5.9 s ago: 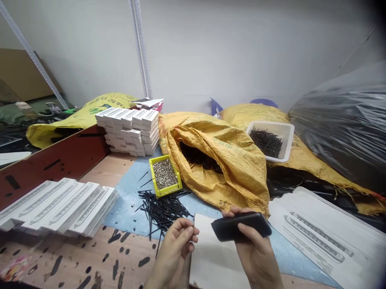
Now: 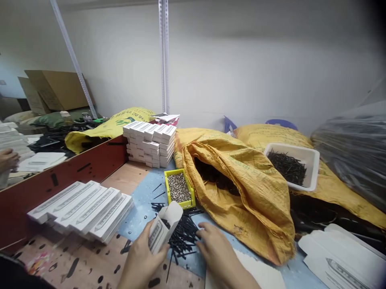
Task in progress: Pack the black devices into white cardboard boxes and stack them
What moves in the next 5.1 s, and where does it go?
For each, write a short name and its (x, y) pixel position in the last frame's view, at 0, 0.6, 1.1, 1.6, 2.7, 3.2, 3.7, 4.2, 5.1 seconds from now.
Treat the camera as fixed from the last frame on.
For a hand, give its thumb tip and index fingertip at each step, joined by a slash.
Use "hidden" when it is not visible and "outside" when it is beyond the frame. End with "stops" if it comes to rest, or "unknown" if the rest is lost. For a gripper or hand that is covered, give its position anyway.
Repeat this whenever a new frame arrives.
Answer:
white cardboard box: (160, 232) (174, 248) (191, 255) (184, 244) (111, 210) stops
black oblong device: hidden hidden hidden hidden (220, 185) (242, 222) (251, 251) (257, 260) (260, 270)
left hand: (164, 243)/(157, 222) (160, 264)/(175, 234) (188, 271)/(186, 232) (182, 248)/(182, 227) (185, 189)/(189, 191) (196, 214)/(197, 209) (216, 246)/(211, 241) (224, 249)/(220, 254) outside/(233, 248)
right hand: (200, 237)/(195, 235) (203, 235)/(202, 244) (201, 231)/(195, 224) (192, 241)/(183, 236) (220, 190)/(221, 185) (243, 213)/(241, 203) (261, 236)/(259, 232) (264, 247)/(265, 250) (268, 252)/(252, 249)

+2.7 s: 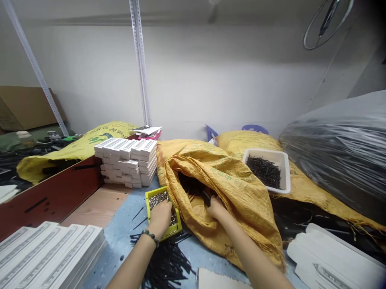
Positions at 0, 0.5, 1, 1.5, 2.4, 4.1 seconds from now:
white cardboard box: (335, 263) (335, 263) (335, 263) (335, 263) (335, 263) outside
black oblong device: (207, 197) (229, 242) (241, 281) outside outside outside
left hand: (169, 210)/(173, 211) (180, 242)/(182, 235) (203, 285)/(198, 276) (212, 288)/outside outside/(224, 277) outside
right hand: (207, 203)/(207, 198) (228, 233)/(226, 220) (247, 262)/(246, 255) (252, 276)/(255, 278) (259, 274)/(244, 272) outside

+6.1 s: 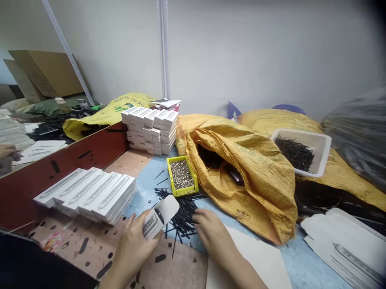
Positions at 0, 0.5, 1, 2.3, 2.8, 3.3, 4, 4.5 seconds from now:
white cardboard box: (154, 222) (165, 228) (177, 243) (81, 181) stops
black oblong device: (233, 174) (233, 174) (233, 174) (233, 174) (229, 170) (250, 209) (262, 238) (263, 245)
left hand: (156, 228)/(153, 211) (154, 241)/(167, 220) (178, 256)/(176, 219) (163, 175)/(163, 169) (189, 171)/(190, 173) (198, 203)/(195, 200) (226, 232)/(218, 232) (229, 235)/(223, 239)
right hand: (198, 224)/(191, 220) (191, 217)/(188, 223) (188, 217)/(185, 206) unknown

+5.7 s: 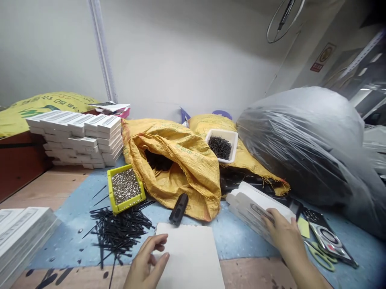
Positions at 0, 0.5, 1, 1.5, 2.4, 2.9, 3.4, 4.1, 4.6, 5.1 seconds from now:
white cardboard box: (261, 212) (177, 262) (177, 286) (163, 274) (107, 279) (116, 247) (78, 254) (112, 266) (97, 253) (82, 260)
black oblong device: (179, 209) (179, 209) (179, 209) (179, 209) (179, 209) (161, 209) hidden hidden hidden hidden
left hand: (171, 251)/(169, 238) (187, 269)/(192, 244) (178, 288)/(172, 244) (164, 264)/(171, 235) (143, 262)/(125, 222) (111, 263)/(122, 232) (89, 264)/(88, 237) (116, 284)/(130, 243) (116, 243)/(114, 232) (105, 250)/(102, 237)
right hand: (265, 217)/(265, 214) (189, 267)/(183, 247) (177, 252)/(162, 250) (178, 245)/(161, 224) (170, 224)/(163, 218) (168, 206)/(175, 187) (147, 225)/(142, 230) (142, 232)/(139, 240) outside outside

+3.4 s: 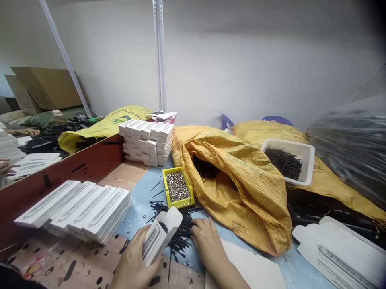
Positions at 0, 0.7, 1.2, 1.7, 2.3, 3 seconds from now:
white cardboard box: (156, 239) (185, 263) (171, 245) (163, 247) (149, 257) (187, 278)
thin black stick: hidden (194, 260) hidden hidden (193, 238) hidden
left hand: (154, 250)/(153, 225) (178, 282)/(188, 246) (176, 241)/(171, 228) (170, 243)/(163, 230) (139, 271)/(155, 235) (187, 284)/(185, 245)
right hand: (198, 232)/(193, 236) (206, 241)/(203, 248) outside outside (201, 239)/(196, 245) (195, 252)/(184, 237)

